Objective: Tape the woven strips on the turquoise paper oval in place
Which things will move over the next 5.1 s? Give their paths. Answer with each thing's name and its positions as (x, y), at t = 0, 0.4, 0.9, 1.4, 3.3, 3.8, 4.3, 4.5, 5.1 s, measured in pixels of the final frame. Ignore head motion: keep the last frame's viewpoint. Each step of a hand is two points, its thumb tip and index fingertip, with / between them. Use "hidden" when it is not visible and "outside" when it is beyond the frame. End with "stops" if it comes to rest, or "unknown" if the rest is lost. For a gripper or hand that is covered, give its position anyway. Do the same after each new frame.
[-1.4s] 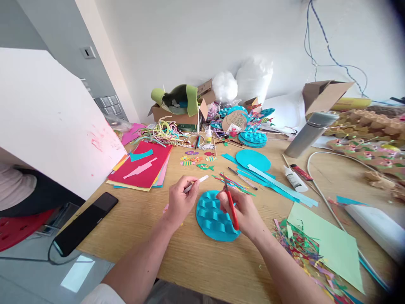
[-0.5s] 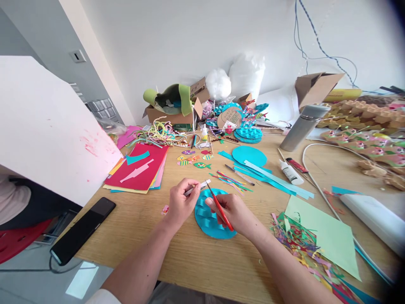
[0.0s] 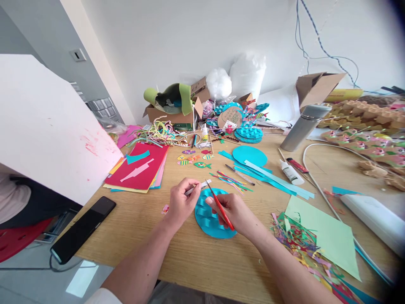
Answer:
red-handled scissors: (219, 206) (219, 205) (219, 204) (216, 203) hidden (270, 204) stops
white tape roll: (193, 188) (192, 189) (192, 189) (190, 184) (186, 182) (188, 181) (187, 181) stops
small white tape piece: hidden hidden hidden (205, 184) (196, 183) (197, 183) (201, 182) (208, 197) (219, 205)
left hand: (201, 186)/(200, 188) (201, 186)/(199, 188) (200, 185)/(200, 187) (195, 177)/(187, 164) (197, 182)/(189, 169) (198, 182)/(191, 169) (199, 182)/(192, 169) (197, 181)/(191, 169) (197, 181)/(192, 166)
right hand: (204, 200)/(218, 215) (204, 198)/(220, 216) (205, 197)/(223, 213) (210, 200)/(221, 203) unknown

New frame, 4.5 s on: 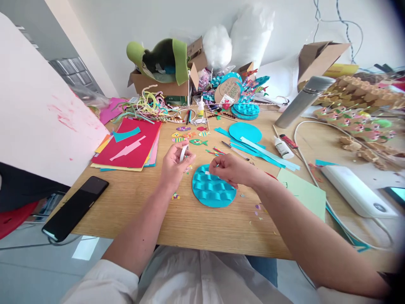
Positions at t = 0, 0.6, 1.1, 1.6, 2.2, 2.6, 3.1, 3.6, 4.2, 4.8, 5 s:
white tape roll: (184, 155) (186, 154) (175, 155) (184, 161) stops
small white tape piece: (207, 172) (217, 179) (215, 182) (215, 180) (217, 179) (218, 179) (214, 183) (213, 182) (213, 182) hidden hidden
left hand: (198, 156)/(190, 145) (198, 156)/(190, 141) (185, 155)/(180, 129) (192, 180)/(209, 162) (192, 179)/(207, 164) stops
right hand: (211, 174)/(212, 175) (222, 181)/(223, 183) (221, 183)/(221, 184) (220, 183)/(218, 184) (222, 181)/(221, 183) (219, 181)/(218, 185) (218, 182)/(218, 187) (217, 183)/(217, 187) (217, 183)/(217, 187) (215, 182)/(216, 186) (214, 181)/(217, 185)

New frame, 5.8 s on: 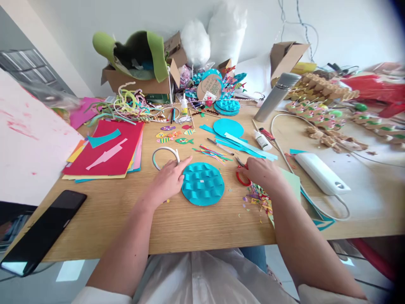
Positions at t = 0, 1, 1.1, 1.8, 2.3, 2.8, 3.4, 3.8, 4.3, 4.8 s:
red-handled scissors: (243, 171) (255, 146) (256, 144) (208, 176) (207, 178) (208, 177) (209, 178) (208, 179) (206, 174) (202, 185)
white tape roll: (166, 159) (172, 151) (174, 152) (182, 157) (185, 160) (185, 161) (185, 162) (184, 162) (176, 161) (169, 162)
small white tape piece: hidden hidden hidden hidden hidden hidden hidden hidden (192, 155) (184, 169)
left hand: (182, 174)/(192, 157) (181, 156)/(168, 136) (180, 156)/(172, 138) (186, 162)/(186, 149) (189, 165)/(190, 152) (189, 165)/(193, 154) (190, 165)/(193, 155) (189, 166)/(193, 155) (185, 161)/(187, 153) (184, 170)/(183, 171)
right hand: (239, 166)/(247, 170) (250, 145)/(253, 149) (246, 143)/(248, 145) (195, 175)/(205, 176) (194, 180)/(204, 178) (195, 181)/(203, 180) (195, 182)/(204, 181) (194, 181)/(207, 181) (202, 172)/(207, 169) (203, 177)/(206, 182)

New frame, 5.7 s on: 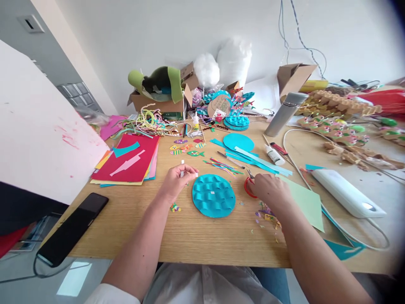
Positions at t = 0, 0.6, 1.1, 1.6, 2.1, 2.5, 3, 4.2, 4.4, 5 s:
small white tape piece: (196, 175) (203, 180) (205, 182) (228, 178) (231, 188) stops
left hand: (198, 175)/(195, 176) (205, 181)/(202, 182) (204, 184)/(203, 184) (200, 181)/(202, 177) (197, 182)/(202, 179) (195, 181)/(201, 178) stops
right hand: (253, 181)/(256, 187) (232, 177)/(230, 181) (210, 180)/(210, 184) (226, 177)/(229, 182) (230, 187)/(236, 193) (229, 189)/(234, 194) (230, 188)/(233, 193) (230, 189)/(233, 195) (230, 191)/(234, 195) (228, 190)/(238, 196)

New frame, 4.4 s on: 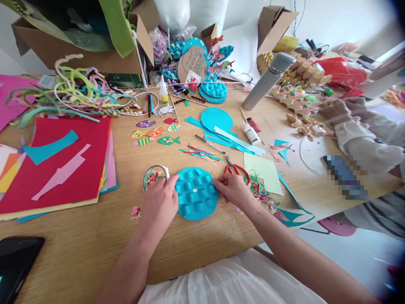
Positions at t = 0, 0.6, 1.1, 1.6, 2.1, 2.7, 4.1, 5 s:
red-handled scissors: (234, 171) (234, 171) (234, 171) (236, 168) (233, 186) (206, 188) (199, 210) (201, 214)
white tape roll: (156, 177) (156, 177) (156, 177) (168, 179) (188, 191) (190, 195) (168, 192) (169, 192)
left hand: (171, 186)/(178, 176) (171, 187)/(179, 177) (169, 185)/(176, 175) (175, 181)/(167, 157) (195, 200)/(185, 165) (196, 203)/(193, 169) (178, 185)/(175, 181) (179, 186)/(175, 183)
right hand: (212, 183)/(216, 188) (210, 184)/(221, 189) (221, 175)/(227, 185) (238, 167)/(242, 173) (216, 189)/(217, 186) (197, 188)/(202, 192) (183, 208)/(197, 211) (181, 213)/(199, 216)

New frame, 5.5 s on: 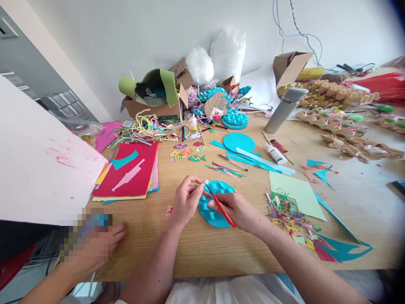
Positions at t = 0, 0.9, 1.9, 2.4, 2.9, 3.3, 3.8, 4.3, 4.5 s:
red-handled scissors: (220, 205) (222, 200) (225, 213) (243, 203) (253, 186) stops
white tape roll: (197, 187) (193, 183) (190, 183) (187, 182) (183, 181) (184, 180) (184, 180) (179, 178) (178, 178)
small white tape piece: hidden (208, 179) (205, 193) (201, 187) (199, 185) (199, 186) (200, 186) (201, 201) (200, 202)
left hand: (204, 185)/(201, 185) (200, 183)/(199, 177) (203, 192)/(203, 193) (200, 186)/(199, 187) (198, 184)/(197, 186) (198, 185)/(197, 187) (198, 184)/(197, 186) (194, 180)/(194, 178) (192, 181)/(193, 172)
right hand: (207, 203)/(222, 215) (217, 198)/(227, 198) (222, 210)/(230, 208) (238, 198)/(249, 200) (254, 185)/(264, 192) (211, 188)/(213, 192) (202, 187)/(205, 190) (203, 200)/(205, 203) (203, 199)/(204, 203)

